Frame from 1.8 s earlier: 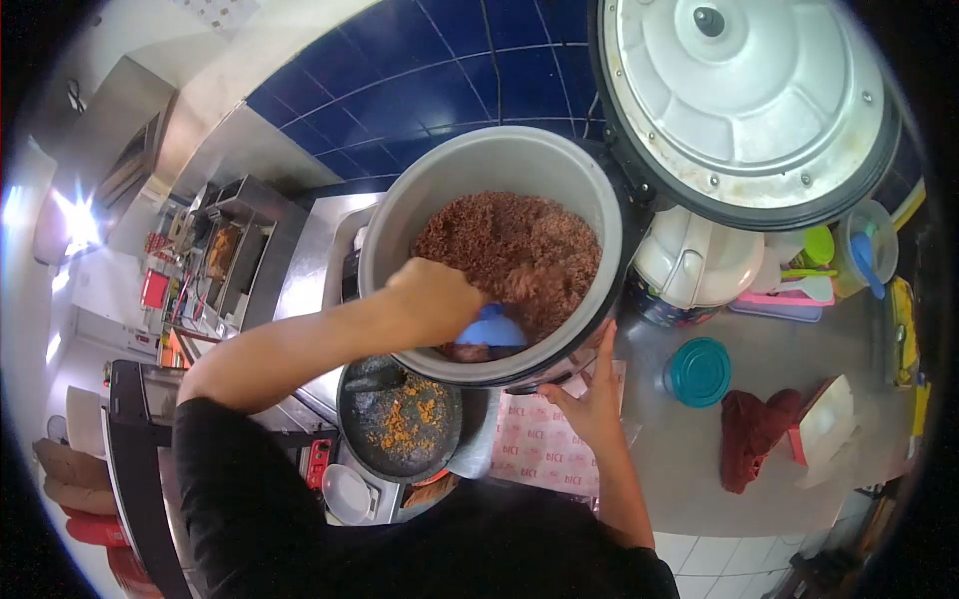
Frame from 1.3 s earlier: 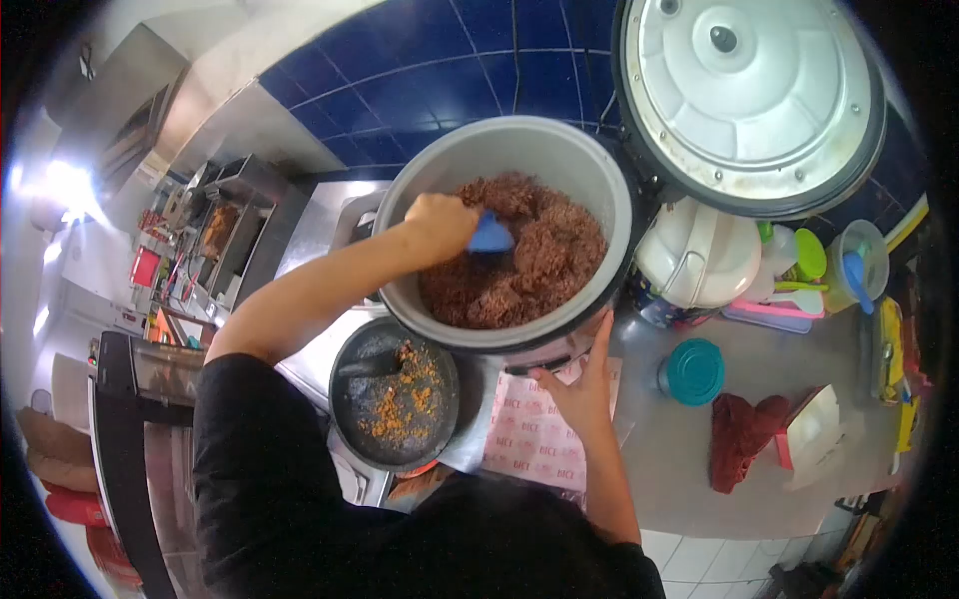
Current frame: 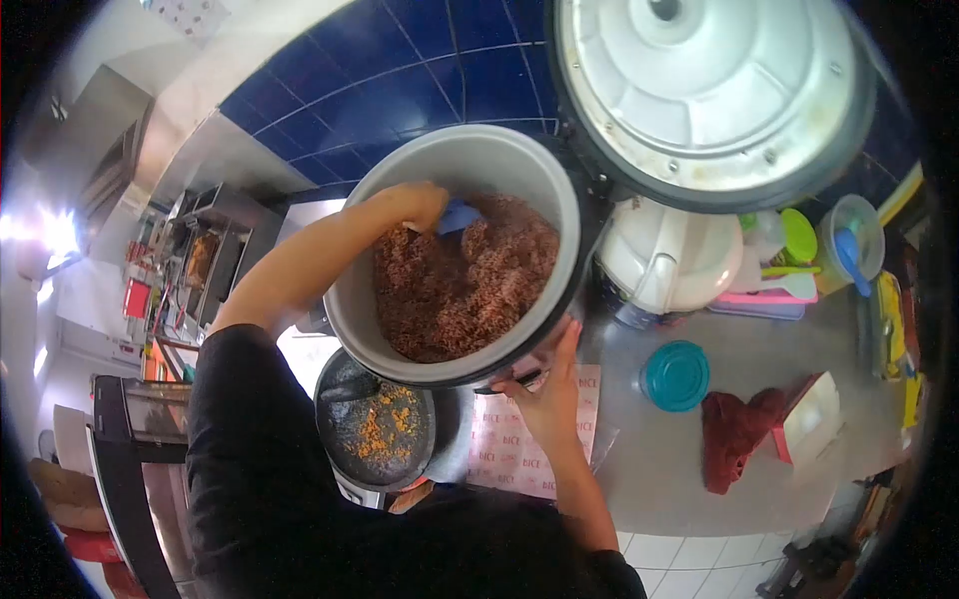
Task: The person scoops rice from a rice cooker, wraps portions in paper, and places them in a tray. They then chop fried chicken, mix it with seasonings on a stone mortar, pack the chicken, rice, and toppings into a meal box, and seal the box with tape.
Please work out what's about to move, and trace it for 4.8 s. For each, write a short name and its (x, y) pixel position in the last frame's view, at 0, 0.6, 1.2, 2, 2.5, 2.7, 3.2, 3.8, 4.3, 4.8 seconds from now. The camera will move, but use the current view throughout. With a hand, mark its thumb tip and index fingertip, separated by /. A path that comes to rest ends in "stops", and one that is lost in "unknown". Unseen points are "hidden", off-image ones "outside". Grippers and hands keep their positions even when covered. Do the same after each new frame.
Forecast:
blue plastic rice scoop: (456, 217) (433, 214) (428, 270) (474, 196) (408, 302) (422, 314) (439, 309) (470, 253) (477, 227) (465, 268)
left hand: (417, 220)/(432, 212) (380, 234)/(404, 187) (406, 284)/(391, 288) (414, 243)/(449, 174) (378, 302)/(361, 303) (399, 323)/(387, 319) (410, 314)/(418, 323) (436, 258)/(458, 231) (439, 232)/(461, 212) (423, 283)/(435, 274)

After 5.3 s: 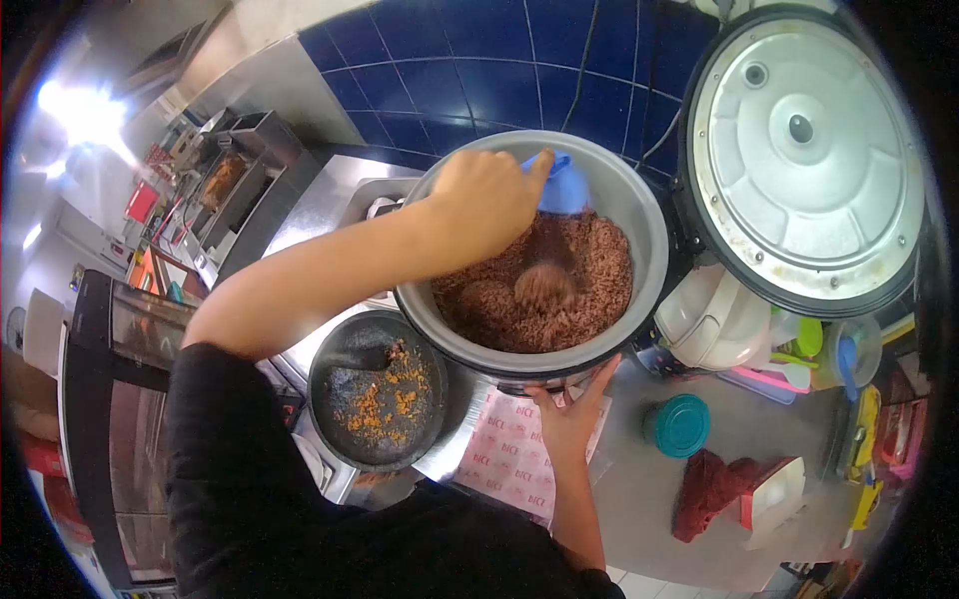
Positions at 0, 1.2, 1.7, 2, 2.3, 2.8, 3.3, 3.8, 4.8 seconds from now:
blue plastic rice scoop: (560, 184) (605, 273) (512, 211) (566, 265) (572, 209) (552, 251) (535, 246) (517, 215) (555, 281)
left hand: (519, 200)/(545, 156) (566, 253)/(607, 243) (493, 199)/(499, 192) (535, 265)/(542, 255) (556, 194)/(557, 190) (525, 263)/(552, 248) (509, 234)/(518, 228) (499, 204)/(504, 199) (535, 277)/(546, 256)

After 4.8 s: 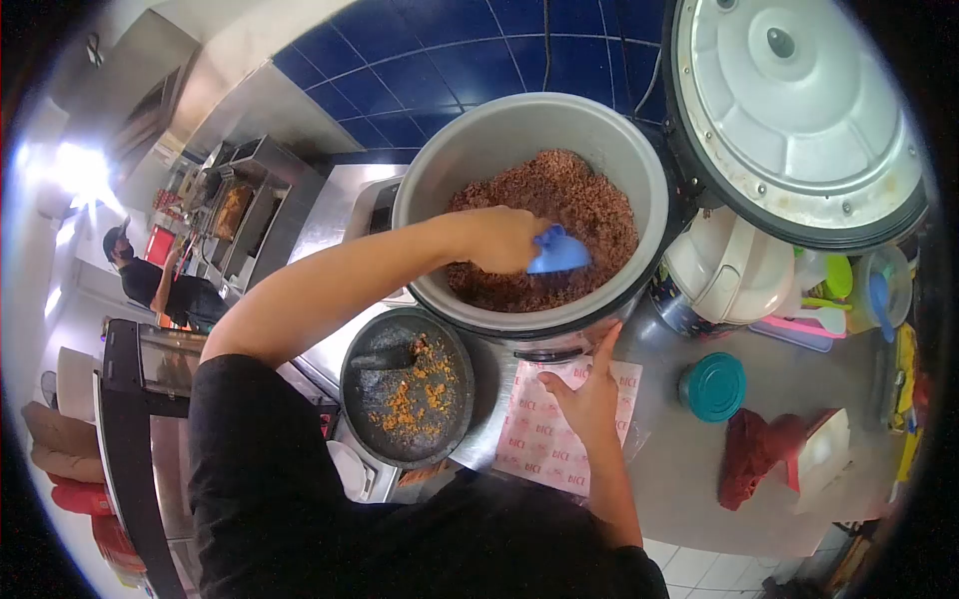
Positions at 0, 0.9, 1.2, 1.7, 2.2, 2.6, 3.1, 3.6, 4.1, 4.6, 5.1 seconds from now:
blue plastic rice scoop: (556, 252) (606, 235) (585, 227) (596, 260) (578, 242) (574, 198) (582, 264) (577, 287) (530, 274) (465, 314) (552, 415)
round portion of red rice: hidden hidden hidden hidden hidden hidden hidden (587, 292) (545, 271) (479, 311) (564, 427)
left hand: (533, 251)/(543, 227) (562, 243)/(560, 242) (523, 231)/(552, 207) (550, 245)/(563, 232) (525, 246)/(542, 236) (530, 194)/(542, 173) (536, 258)/(542, 258) (531, 282)/(540, 287) (475, 265)/(498, 266) (397, 353)/(428, 365) (521, 454)/(525, 435)
right hand: (541, 376)/(625, 324) (552, 379)/(625, 322) (557, 384)/(625, 323) (564, 384)/(625, 328) (560, 381)/(625, 322) (566, 382)/(624, 322) (564, 381)/(626, 323) (560, 382)/(625, 323) (572, 380)/(629, 328) (600, 471)/(618, 478) (589, 486)/(599, 490)

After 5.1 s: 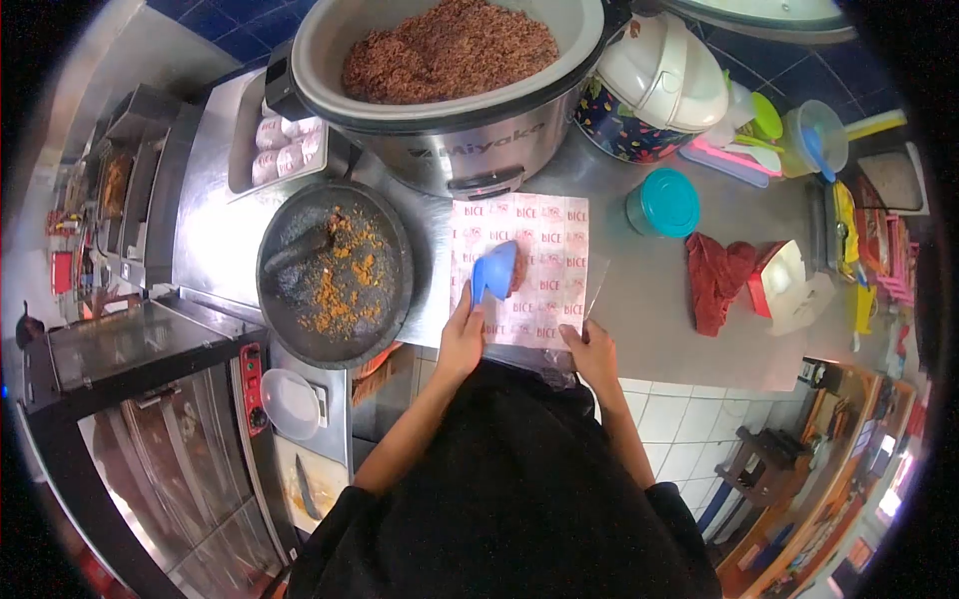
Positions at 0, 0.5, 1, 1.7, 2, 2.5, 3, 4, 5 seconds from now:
blue plastic rice scoop: (494, 271) (510, 268) (461, 136) (435, 41) stops
pink printed rice wrapping paper: (520, 270) (520, 270) (520, 270) (518, 271) (516, 261) (521, 265) (524, 267) (530, 262) (533, 252)
left hand: (481, 307)/(478, 286) (520, 326)/(513, 286) (485, 298)/(452, 246) (485, 348)/(482, 324) (468, 314)/(465, 306) (457, 295)/(455, 304) (522, 294)/(499, 257) (547, 279)/(532, 236) (550, 278)/(533, 236)
right hand: (564, 328)/(575, 333) (568, 327)/(573, 333) (546, 353)/(540, 337) (545, 336)/(545, 324) (550, 329)/(551, 312) (576, 296)/(575, 291) (567, 289)/(575, 299) (569, 276)/(594, 257) (575, 248)/(587, 242)

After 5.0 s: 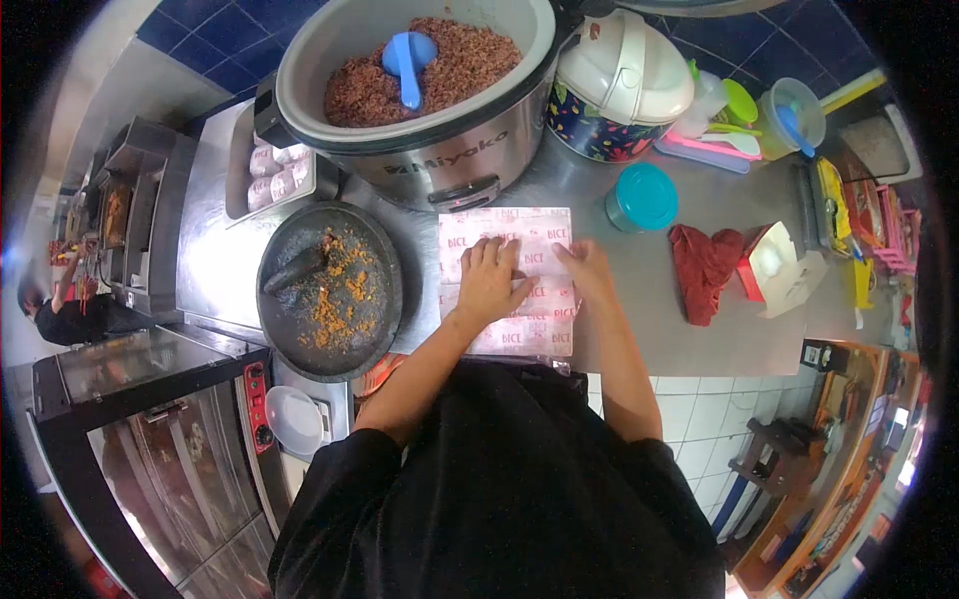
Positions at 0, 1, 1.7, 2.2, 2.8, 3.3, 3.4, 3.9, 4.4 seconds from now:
pink printed rice wrapping paper: (518, 258) (507, 290) (498, 294) (495, 298) (501, 287) (505, 294) (506, 292) (516, 280) (505, 313)
left hand: (533, 280)/(514, 241) (492, 319)/(497, 305) (475, 323)/(477, 311) (472, 325)/(477, 309) (479, 286)/(479, 273) (481, 310)/(486, 292) (482, 308)/(488, 290) (491, 294)/(492, 280) (485, 328)/(497, 311)
right hand: (556, 250)/(569, 243) (553, 306)/(557, 287) (547, 309)/(538, 300) (540, 318)/(535, 306) (539, 283)/(538, 272) (535, 310)/(535, 289) (535, 315)/(534, 289) (547, 265)/(524, 260) (524, 293)/(495, 284)

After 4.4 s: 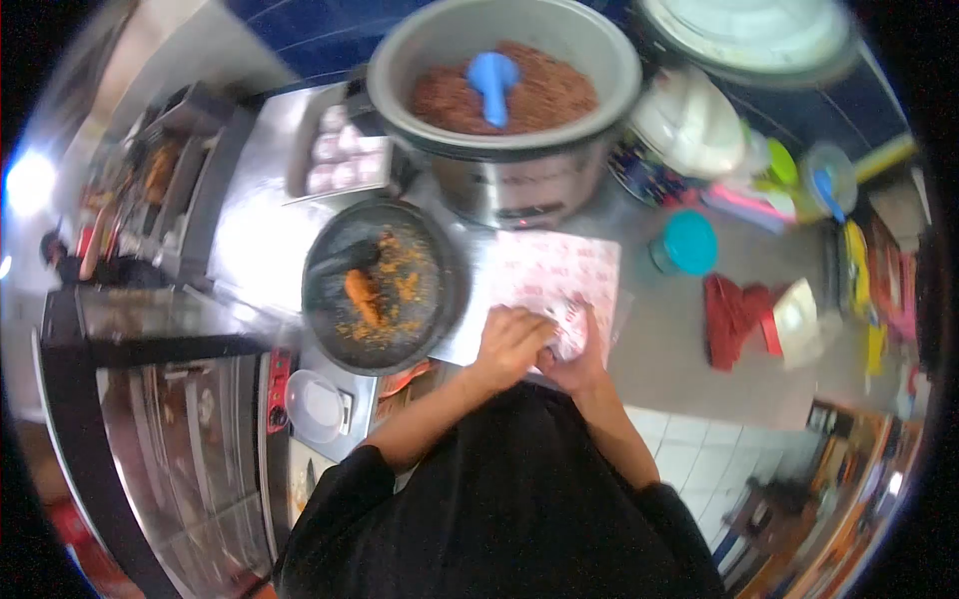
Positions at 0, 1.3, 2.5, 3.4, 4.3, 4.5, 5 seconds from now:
pink printed rice wrapping paper: (563, 328) (349, 104) hidden hidden hidden hidden hidden
piece of fried chicken: (361, 297) (361, 297) (361, 297) (361, 297) (361, 297) (353, 294) (369, 319)
left hand: (537, 341)/(552, 326) (346, 81)/(335, 97) (322, 540)/(304, 534) (290, 533)/(290, 528) (354, 479)/(350, 476) (355, 446)/(352, 438) (335, 433)/(336, 425)
right hand: (578, 314)/(551, 302) (569, 335)/(588, 321) (318, 491)/(338, 489) (302, 552)/(295, 548) (291, 413)/(299, 386) (342, 334)/(361, 316) (394, 301)/(419, 295)

